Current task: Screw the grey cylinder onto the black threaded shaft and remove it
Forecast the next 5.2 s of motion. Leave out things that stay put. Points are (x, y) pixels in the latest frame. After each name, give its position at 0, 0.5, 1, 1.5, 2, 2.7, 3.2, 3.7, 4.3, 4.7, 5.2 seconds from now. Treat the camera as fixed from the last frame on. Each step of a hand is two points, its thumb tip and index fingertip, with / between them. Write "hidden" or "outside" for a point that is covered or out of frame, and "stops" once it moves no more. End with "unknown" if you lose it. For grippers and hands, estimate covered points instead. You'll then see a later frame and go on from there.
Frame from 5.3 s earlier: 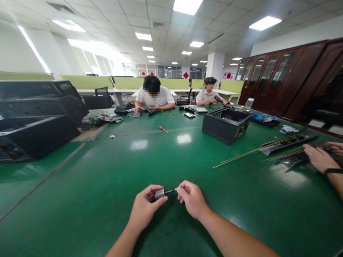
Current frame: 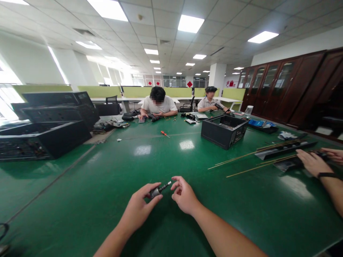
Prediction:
grey cylinder with black shaft: (156, 192) (159, 200) stops
small metal coil spring: (163, 188) (168, 198) stops
left hand: (161, 195)/(161, 185) (161, 204)/(162, 197) stops
right hand: (173, 198)/(171, 181) (168, 206)/(165, 195) (167, 205)/(164, 199) (166, 205)/(165, 201) (166, 203)/(164, 200) stops

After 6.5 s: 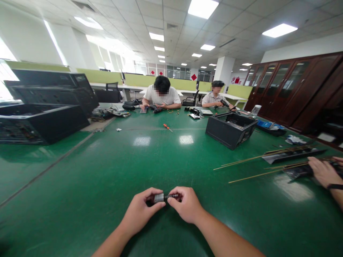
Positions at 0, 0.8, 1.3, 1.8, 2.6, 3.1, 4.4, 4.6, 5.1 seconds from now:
right hand: (169, 199)/(168, 199) (170, 199)/(168, 199) (170, 199)/(169, 198) (171, 199)/(169, 199) (171, 198)/(170, 197) (171, 197)/(171, 196) stops

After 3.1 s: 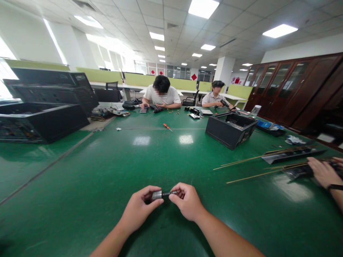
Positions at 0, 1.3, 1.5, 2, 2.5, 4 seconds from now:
small metal coil spring: (174, 192) (174, 191) (174, 191) (175, 191) (175, 190) (189, 177)
right hand: (171, 197)/(170, 196) (171, 195)/(171, 195) (171, 195)/(172, 195) (172, 193)/(172, 194) (172, 193)/(172, 194) (191, 172)/(185, 183)

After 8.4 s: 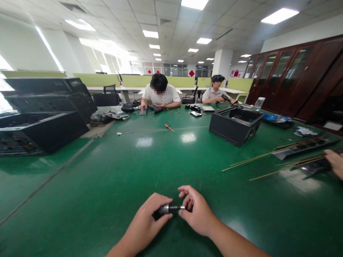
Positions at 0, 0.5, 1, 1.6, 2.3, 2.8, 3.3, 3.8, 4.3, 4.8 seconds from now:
small metal coil spring: (174, 208) (177, 208) (179, 208) (181, 207) stops
right hand: (182, 213)/(178, 191) (180, 216)/(174, 206) (176, 215)/(174, 211) (177, 213)/(175, 212) (177, 212)/(176, 212) (177, 210)/(176, 209) (179, 210)/(177, 210) stops

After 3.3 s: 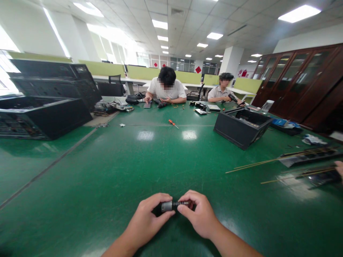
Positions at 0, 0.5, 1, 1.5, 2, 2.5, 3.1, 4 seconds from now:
right hand: (180, 208)/(178, 208) (180, 208)/(179, 207) (181, 207)/(179, 207) (181, 207)/(180, 207) (181, 206)/(180, 207) (182, 206)/(181, 206) (182, 204)/(182, 205) (184, 202)/(185, 204)

